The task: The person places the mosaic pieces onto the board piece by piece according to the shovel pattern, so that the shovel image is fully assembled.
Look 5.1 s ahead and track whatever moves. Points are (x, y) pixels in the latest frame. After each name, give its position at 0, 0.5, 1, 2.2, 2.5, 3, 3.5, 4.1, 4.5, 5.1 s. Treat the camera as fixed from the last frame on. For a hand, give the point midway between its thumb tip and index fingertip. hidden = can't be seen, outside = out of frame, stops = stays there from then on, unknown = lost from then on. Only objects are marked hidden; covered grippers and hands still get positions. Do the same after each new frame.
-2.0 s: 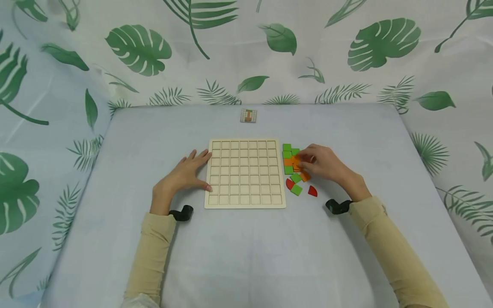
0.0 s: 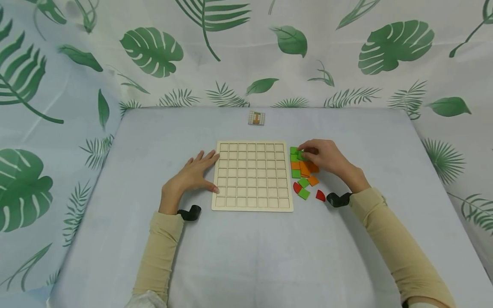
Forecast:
green square tile: (300, 154) (293, 153) (284, 150) (261, 147) stops
right hand: (309, 153) (303, 151) (293, 147) (270, 146) (268, 146) (269, 149) (269, 148) (277, 145) (293, 146) (300, 150)

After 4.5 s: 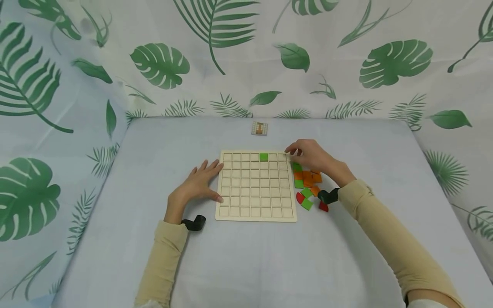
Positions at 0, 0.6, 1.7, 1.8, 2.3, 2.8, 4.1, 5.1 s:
green square tile: hidden (296, 159) (293, 159) (291, 157) (282, 154) (270, 154) (253, 156) (254, 157)
right hand: (296, 155) (302, 159) (300, 156) (299, 154) (291, 151) (281, 152) (263, 156) (263, 157)

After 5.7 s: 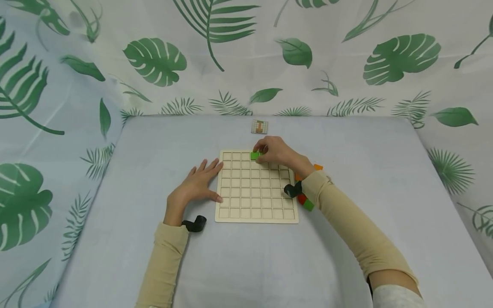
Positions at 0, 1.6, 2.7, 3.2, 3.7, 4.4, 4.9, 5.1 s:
right hand: (263, 157) (293, 157) (306, 163) (305, 167) (305, 167) (306, 165) (304, 162) (303, 160)

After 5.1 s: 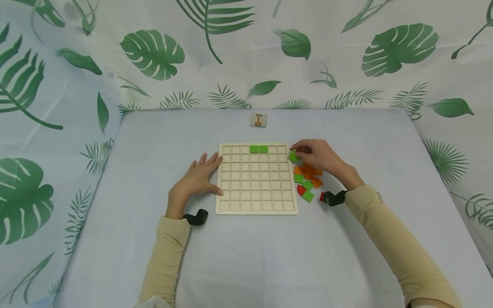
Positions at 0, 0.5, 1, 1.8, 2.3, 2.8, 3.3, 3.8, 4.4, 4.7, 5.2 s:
green square tile: (293, 157) (284, 153) (274, 151) (254, 148) (245, 148) stops
right hand: (302, 153) (295, 150) (284, 150) (265, 147) (255, 147) (254, 147) (254, 149) (254, 149) (256, 147) (258, 146) (269, 148)

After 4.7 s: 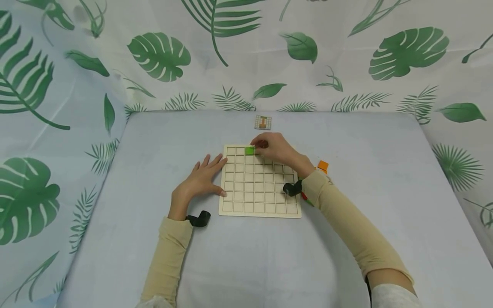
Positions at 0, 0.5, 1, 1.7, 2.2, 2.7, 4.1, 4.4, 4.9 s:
orange square tile: (311, 172) (311, 172) (311, 172) (311, 172) (311, 172) (312, 171) (299, 161) (291, 161) (281, 157)
right hand: (262, 148) (274, 151) (290, 158) (314, 164) (318, 167) (318, 170) (308, 161) (301, 160) (291, 157)

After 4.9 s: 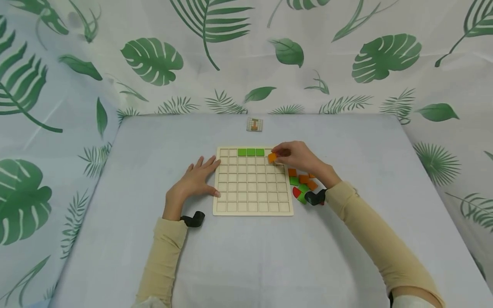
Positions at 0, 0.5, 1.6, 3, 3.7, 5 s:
orange square tile: (272, 157) (262, 159) (250, 159) stops
right hand: (281, 157) (272, 158) (259, 159) (261, 160) (274, 161) (298, 171)

